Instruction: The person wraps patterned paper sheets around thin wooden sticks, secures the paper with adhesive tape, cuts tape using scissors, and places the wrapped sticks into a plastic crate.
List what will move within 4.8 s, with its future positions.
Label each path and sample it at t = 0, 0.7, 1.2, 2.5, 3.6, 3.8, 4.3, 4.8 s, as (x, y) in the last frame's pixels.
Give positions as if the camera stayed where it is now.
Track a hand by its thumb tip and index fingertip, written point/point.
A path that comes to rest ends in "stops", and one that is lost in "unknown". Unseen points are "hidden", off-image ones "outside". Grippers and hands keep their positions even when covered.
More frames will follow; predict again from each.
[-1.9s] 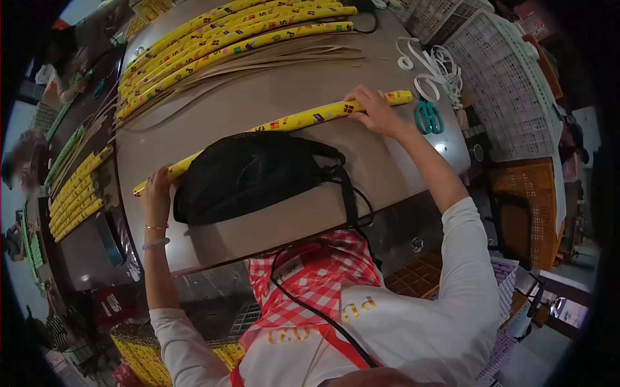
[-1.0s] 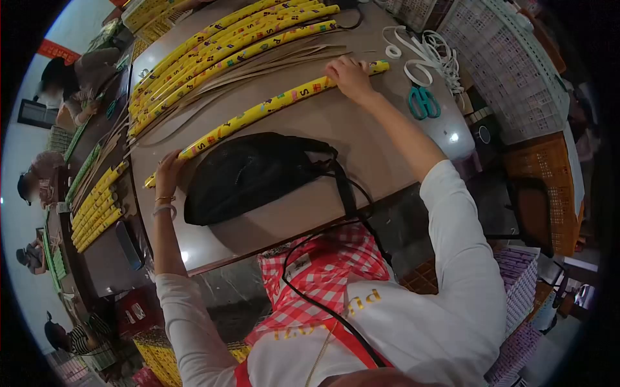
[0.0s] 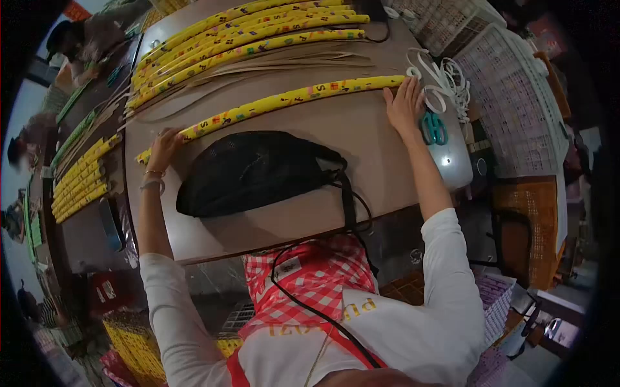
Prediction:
yellow patterned paper roll: (266, 104) (240, 114) (237, 115) (233, 116) (229, 119) (234, 118) (221, 125) (226, 120)
left hand: (180, 135)/(180, 131) (182, 134)/(182, 129) (182, 134)/(183, 129) (184, 134)/(183, 129) (186, 134)/(186, 128) (187, 133)/(187, 127) (184, 141)/(172, 120) (151, 171)/(126, 169)
right hand: (386, 89)/(409, 78) (289, 122)/(272, 105) (306, 119)/(291, 99) (289, 111)/(280, 88) (333, 105)/(309, 92) (332, 106)/(313, 90) stops

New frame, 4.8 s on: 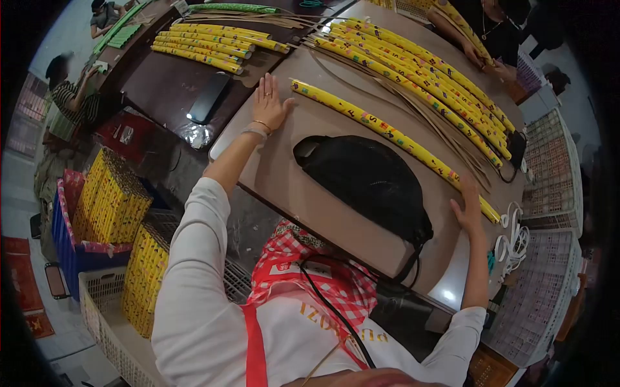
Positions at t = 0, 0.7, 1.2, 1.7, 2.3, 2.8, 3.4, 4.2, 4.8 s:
yellow patterned paper roll: (399, 138) (278, 52) (209, 31) (218, 28) (230, 31) stops
yellow patterned paper roll with loose white flap: hidden hidden hidden hidden hidden hidden hidden (154, 297) (119, 229)
left hand: (293, 101)/(275, 78) (286, 98)/(264, 87) (286, 98)/(265, 87) (286, 98)/(265, 87) (287, 97)/(266, 86) (221, 228)/(215, 223) (209, 314)/(210, 321) (171, 275)/(168, 271) (128, 240)/(119, 233)
right hand: (453, 200)/(458, 176) (379, 113)/(387, 109) (256, 33)/(265, 29) (254, 34)/(262, 31) (301, 163)/(290, 138) (339, 191)/(331, 169) (338, 180)/(331, 153) (376, 195)/(378, 168) (363, 184)/(356, 161)

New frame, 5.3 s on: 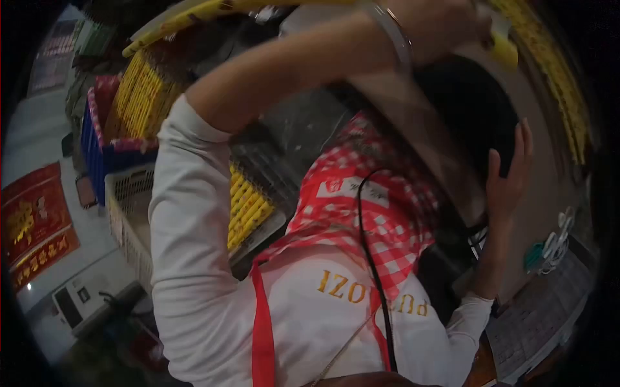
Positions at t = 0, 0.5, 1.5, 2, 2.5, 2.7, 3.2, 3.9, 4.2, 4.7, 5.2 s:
yellow patterned paper roll with loose white flap: (247, 5) (511, 55) (524, 116) (518, 107) (508, 97) (510, 100) (507, 94) (463, 46) stops
small white tape roll: hidden (567, 227) (567, 227) (567, 227) (562, 221) (564, 219) (587, 192) (539, 119) (536, 115) (488, 107) (461, 110)
left hand: (445, 63)/(452, 44) (541, 223)/(554, 220) (463, 44)/(470, 33) (461, 46)/(470, 40) (463, 51)/(469, 41) (466, 56)/(470, 45) (463, 57)/(474, 44) (521, 120)/(527, 101) (513, 124)/(522, 99) (485, 127)/(487, 104) (467, 123)/(460, 101)
right hand: (494, 147)/(510, 124) (535, 146)/(543, 133) (526, 150)/(538, 147) (531, 161)/(543, 150) (557, 217)/(559, 223) (560, 218)/(560, 224) (579, 198)/(579, 199) (526, 142)/(536, 134) (522, 140)/(531, 129) (495, 123)/(497, 110) (475, 120)/(481, 108)

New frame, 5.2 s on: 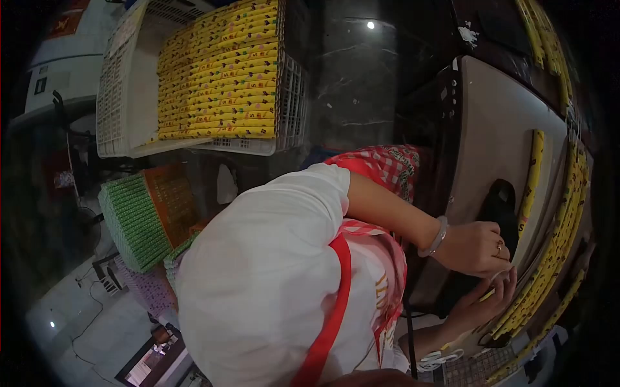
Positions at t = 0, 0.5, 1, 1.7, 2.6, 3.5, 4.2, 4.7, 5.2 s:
yellow patterned paper roll with loose white flap: (523, 218) (523, 218) (523, 218) (523, 218) (514, 222) (512, 212) (514, 209) (506, 216) (500, 218)
small white tape roll: (500, 278) (487, 276) (470, 293) (484, 307) (551, 199) (548, 196) (549, 196) (531, 246) (508, 284)
left hand: (490, 276)/(500, 266) (490, 267)/(496, 258) (466, 279)/(472, 280) (479, 280)/(486, 280) (552, 143)/(547, 132) (545, 140)/(540, 131) (543, 139)/(538, 128) stops
right hand: (492, 278)/(500, 276) (483, 289)/(486, 279) (468, 302)/(466, 292) (463, 306)/(476, 304) (548, 189)/(536, 195) (546, 186)/(535, 190) (548, 185)/(535, 192) (533, 240)/(520, 241) (511, 276)/(504, 279)

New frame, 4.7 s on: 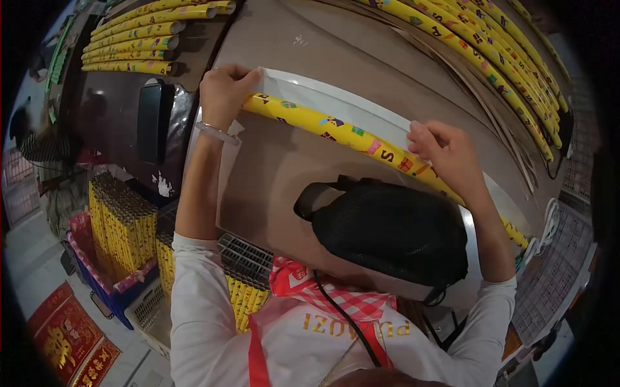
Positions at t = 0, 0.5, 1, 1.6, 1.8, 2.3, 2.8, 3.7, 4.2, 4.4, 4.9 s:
yellow patterned paper roll with loose white flap: (376, 148) (379, 153) (379, 157) (377, 157) (378, 157) (384, 151) (395, 150) (408, 166) stops
small white tape roll: (422, 134) (476, 175) (469, 165) (460, 161) (460, 161) (459, 158) (458, 154) (501, 194) (522, 218) (523, 219) (520, 213)
left hand: (259, 71)/(249, 75) (258, 70)/(247, 75) (256, 70)/(248, 75) (254, 70)/(245, 75) (256, 70)/(247, 74) (259, 72)/(236, 76) (365, 98)/(358, 93) (426, 137)/(422, 125) (425, 138)/(425, 125) stops
right hand: (413, 126)/(414, 141) (466, 166)/(469, 170) (462, 158)/(466, 164) (456, 155)/(464, 164) (457, 154)/(462, 164) (457, 152)/(461, 161) (455, 150)/(458, 156) (494, 192)/(496, 195) (519, 215)/(517, 214) (520, 215)/(519, 215) (517, 210)/(519, 213)

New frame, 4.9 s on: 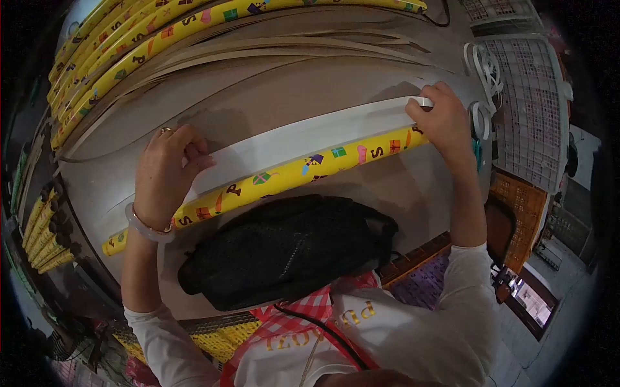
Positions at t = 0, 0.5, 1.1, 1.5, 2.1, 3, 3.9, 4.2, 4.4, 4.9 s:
yellow patterned paper roll with loose white flap: (228, 197) (228, 197) (241, 189) (275, 183) (293, 174) (301, 171) (306, 169) (306, 168) (307, 168) (321, 163)
small white tape roll: (423, 102) (413, 100) (409, 98) (398, 102) (405, 105) (454, 105) (447, 102) (454, 104) (462, 106) (465, 105)
left hand: (206, 163)/(195, 152) (207, 163)/(196, 151) (214, 159)/(310, 122) (267, 142)/(307, 137) (321, 128)/(372, 110) (337, 116)/(401, 109) (327, 115)/(409, 105) (329, 116)/(409, 105) (332, 117)/(410, 106) (386, 104)/(423, 102)
right hand: (414, 103)/(423, 101) (409, 103)/(418, 99) (408, 102)/(415, 95) (399, 107)/(407, 103) (402, 109)/(413, 105) (443, 102)/(453, 106) (437, 101)/(447, 101) (444, 102)/(455, 104) (454, 106)/(462, 110) (459, 104)/(465, 106)

